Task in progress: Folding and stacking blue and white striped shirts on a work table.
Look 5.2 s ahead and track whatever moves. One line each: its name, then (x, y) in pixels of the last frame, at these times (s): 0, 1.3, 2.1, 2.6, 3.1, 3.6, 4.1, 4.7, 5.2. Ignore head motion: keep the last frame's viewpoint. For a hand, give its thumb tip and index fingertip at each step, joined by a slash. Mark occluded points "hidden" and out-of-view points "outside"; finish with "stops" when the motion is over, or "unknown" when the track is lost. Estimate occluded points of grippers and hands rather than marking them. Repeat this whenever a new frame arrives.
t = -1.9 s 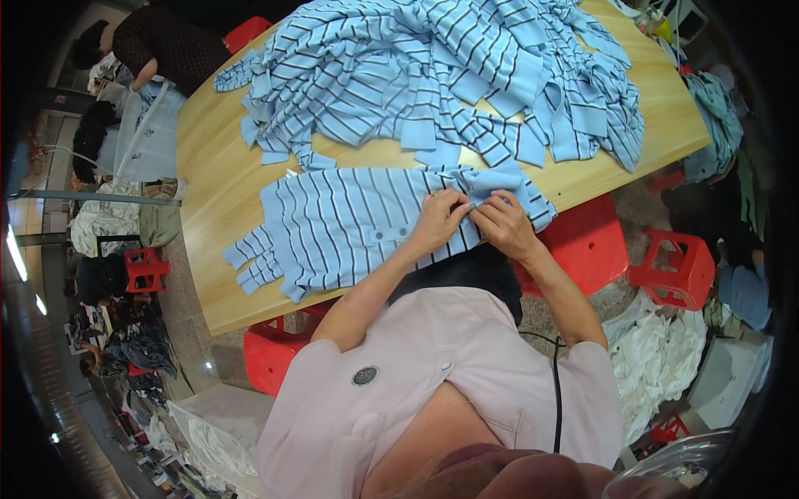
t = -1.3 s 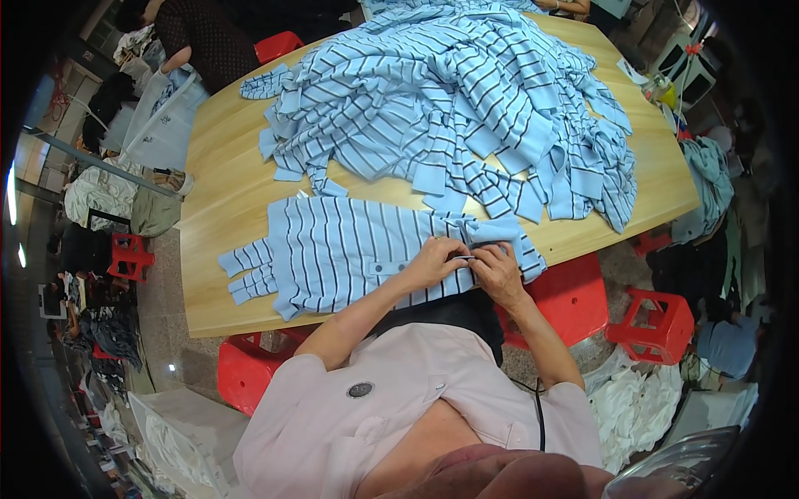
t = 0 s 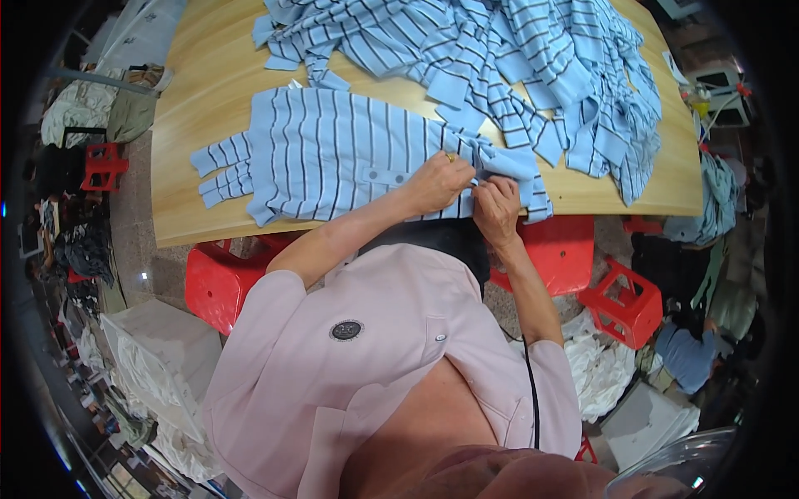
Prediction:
light blue striped polo shirt: (372, 156) (370, 160) (579, 283) (481, 259) hidden hidden hidden hidden hidden
light blue striped polo shirt: (539, 40) (539, 40) (539, 40) (539, 40) (539, 40) (539, 40) (539, 40) (540, 10) (543, 78)
left hand: (468, 186)/(462, 183) (417, 223)/(401, 218) (633, 208)/(653, 196) (384, 166)/(379, 141) (370, 164)/(362, 138) (367, 161)/(363, 140) (461, 92)/(465, 61) outside (453, 139)/(463, 134)
right hand: (475, 192)/(475, 192) (517, 202)/(514, 187) (511, 336)/(552, 275) (500, 293)/(502, 255) unknown

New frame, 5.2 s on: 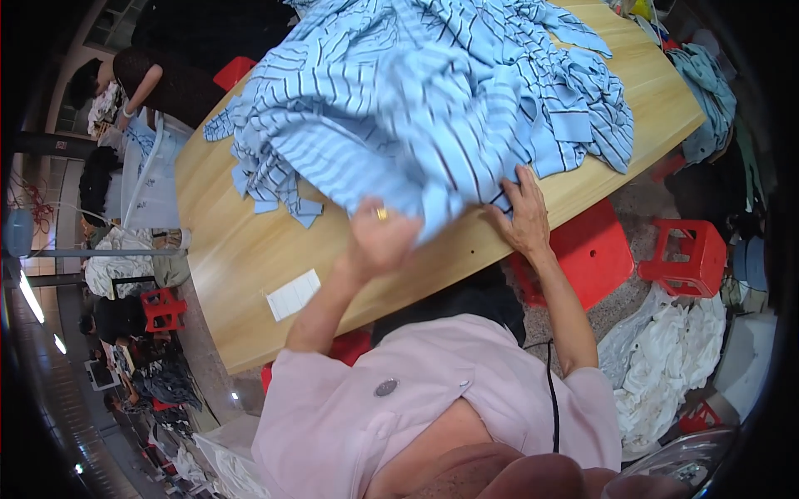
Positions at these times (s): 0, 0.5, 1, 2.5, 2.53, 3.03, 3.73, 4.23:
light blue striped polo shirt: (418, 143) (438, 235) (422, 253) (209, 319) (212, 318) (273, 262) (325, 243) (308, 287)
left hand: (409, 222)/(413, 216) (416, 298)/(400, 274) (355, 235)/(350, 232) (96, 342)/(81, 318) (97, 338)/(81, 316) (132, 245)/(125, 219) (351, 239)/(356, 234) (349, 242)/(343, 223)
right hand: (495, 205)/(509, 177) (519, 184)/(520, 164) (520, 161)/(530, 162) (256, 99)/(245, 78) (231, 102)/(230, 86) (196, 61)/(199, 95) (350, 210)/(346, 205) (302, 382)/(283, 379)

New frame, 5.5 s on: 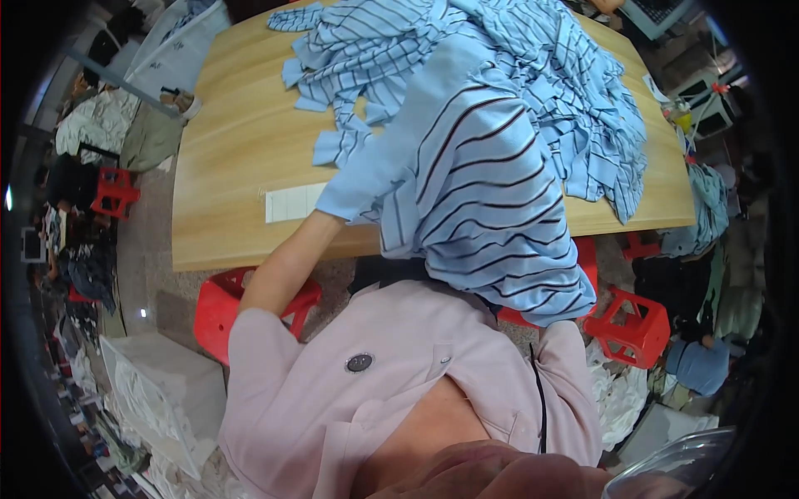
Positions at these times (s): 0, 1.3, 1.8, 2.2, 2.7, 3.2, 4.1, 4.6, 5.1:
light blue striped polo shirt: (481, 187) (527, 107) (516, 118) (444, 59) (380, 97) (309, 48) (415, 169) (421, 165) (407, 163)
left hand: (406, 169)/(409, 137) (367, 106)/(354, 91) (473, 77)/(499, 19) (275, 2)/outside (155, 131)/(154, 115) (82, 156)/(67, 156) (400, 209)/(395, 196) (415, 213)/(408, 198) (422, 225)/(420, 216)

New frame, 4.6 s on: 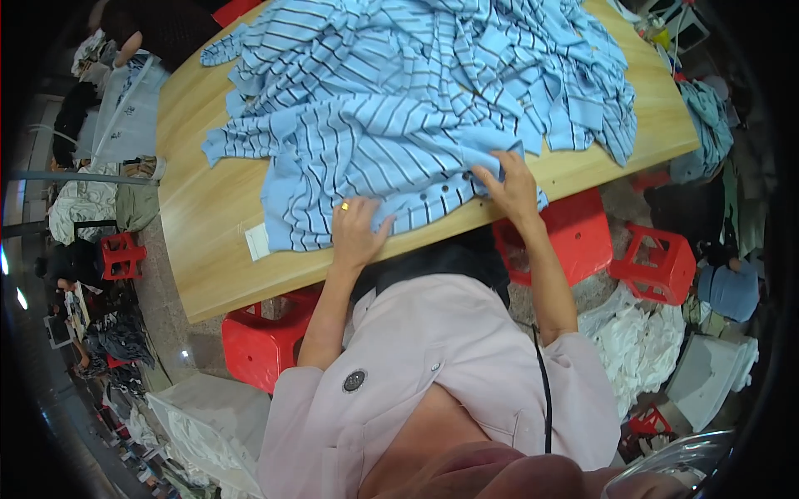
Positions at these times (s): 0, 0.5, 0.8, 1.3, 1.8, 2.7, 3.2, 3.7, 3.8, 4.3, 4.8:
light blue striped polo shirt: (381, 168) (368, 168) (368, 170) (370, 172) (359, 173) (363, 180) (358, 178) (355, 171) (356, 171) (380, 170) (375, 169)
left hand: (389, 218)/(378, 206) (400, 227)/(395, 219) (391, 232)/(393, 219) (387, 222)/(384, 218) (385, 224)/(385, 218) (380, 226)/(382, 219) (377, 226)/(379, 218) (378, 224)/(379, 216) (378, 225)/(379, 217) (378, 225)/(379, 217) (383, 227)/(384, 222)
right hand: (478, 172)/(492, 157) (500, 158)/(505, 169) (503, 160)/(512, 173) (495, 184)/(493, 177) (478, 189)/(479, 175) (463, 200)/(460, 174) (456, 213)/(450, 174) (465, 204)/(451, 180) (478, 182)/(474, 169) (484, 180)/(491, 169) (509, 183)/(515, 180)

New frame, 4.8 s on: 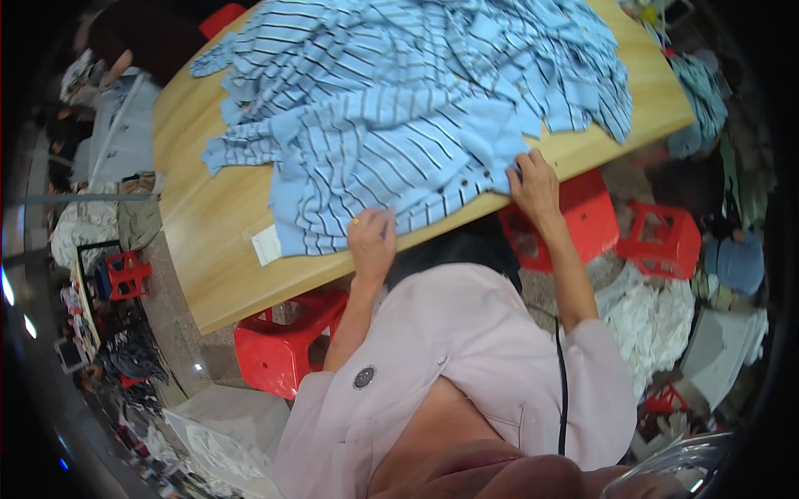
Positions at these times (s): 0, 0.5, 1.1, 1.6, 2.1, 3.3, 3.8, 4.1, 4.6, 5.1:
right hand: (511, 167)/(518, 163) (408, 219)/(403, 214) (409, 212)/(406, 209) (411, 218)/(401, 214) (410, 221)/(402, 215) (404, 219)/(399, 215) (406, 223)/(397, 218) (405, 226)/(393, 219) (398, 224)/(391, 217) (397, 219)/(396, 213)

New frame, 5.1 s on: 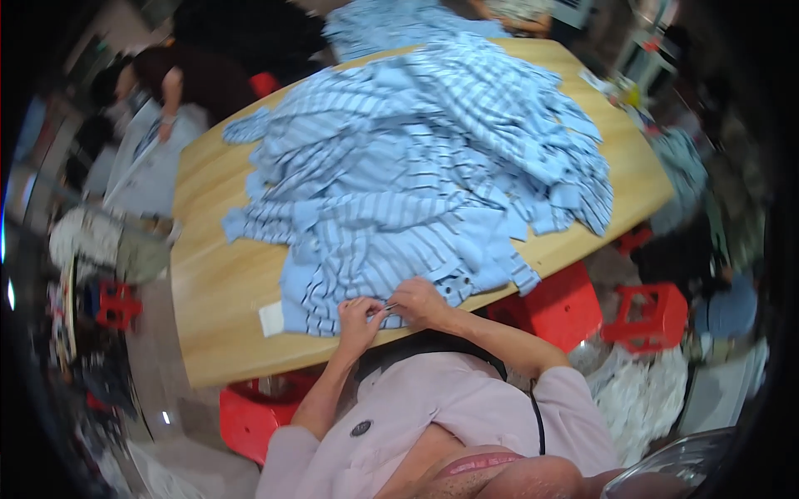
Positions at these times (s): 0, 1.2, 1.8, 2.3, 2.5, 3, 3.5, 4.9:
left hand: (386, 313)/(380, 311) (394, 307)/(391, 299) (387, 320)/(383, 309) (403, 316)/(399, 301) (404, 306)/(404, 298) (401, 300)/(398, 298) (398, 296)/(394, 296) (406, 303)/(404, 300)
right hand: (394, 310)/(393, 305) (405, 299)/(403, 296) (434, 306)/(426, 301) (420, 310)/(417, 301) (417, 309)/(412, 302) stops

